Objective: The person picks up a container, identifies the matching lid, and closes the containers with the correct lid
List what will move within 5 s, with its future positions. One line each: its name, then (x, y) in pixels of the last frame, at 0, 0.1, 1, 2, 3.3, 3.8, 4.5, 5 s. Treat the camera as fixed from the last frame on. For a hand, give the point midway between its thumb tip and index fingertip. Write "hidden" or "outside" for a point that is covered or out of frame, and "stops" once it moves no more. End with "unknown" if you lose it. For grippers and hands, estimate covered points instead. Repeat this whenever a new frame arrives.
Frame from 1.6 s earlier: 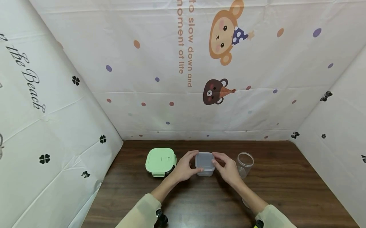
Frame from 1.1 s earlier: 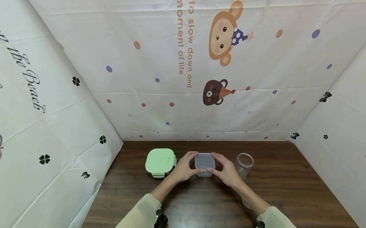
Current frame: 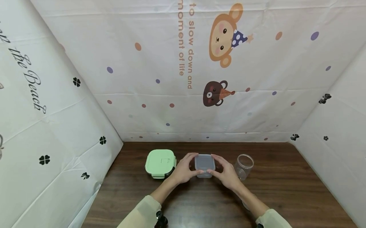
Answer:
right hand: (211, 164) (211, 164) (211, 165) (209, 164) (216, 167) (216, 167) (216, 167) (219, 169)

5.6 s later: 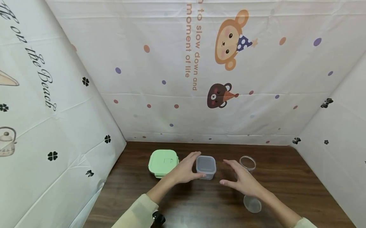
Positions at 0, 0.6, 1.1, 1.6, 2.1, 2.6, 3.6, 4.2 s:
right hand: (224, 172) (227, 176) (228, 179) (229, 181) (232, 185) (234, 187) (241, 193) (245, 198)

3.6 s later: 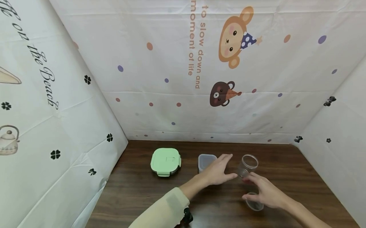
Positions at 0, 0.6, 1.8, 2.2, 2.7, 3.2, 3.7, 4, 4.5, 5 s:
clear round jar: (248, 167) (248, 167) (249, 166) (249, 166) (245, 169) (244, 173) (243, 175) stops
round translucent lid: (254, 202) (254, 202) (254, 201) (254, 201) (258, 192) (262, 187) (259, 183) (259, 180) (260, 173) (259, 169)
left hand: (237, 166) (245, 166) (250, 163) (252, 165) (249, 169) (247, 173) (246, 175) (246, 175) stops
right hand: (244, 191) (247, 196) (251, 203) (251, 204) (255, 193) (259, 188) (258, 185) (259, 183) (259, 176) (263, 170)

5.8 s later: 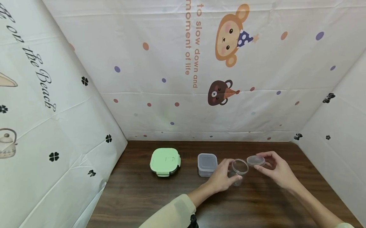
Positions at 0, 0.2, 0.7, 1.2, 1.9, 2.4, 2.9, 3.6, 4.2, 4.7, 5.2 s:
round translucent lid: (256, 160) (254, 159) (249, 159) (244, 160) (240, 162) (239, 165) stops
right hand: (261, 162) (259, 161) (254, 161) (249, 162) (245, 164) (245, 167) stops

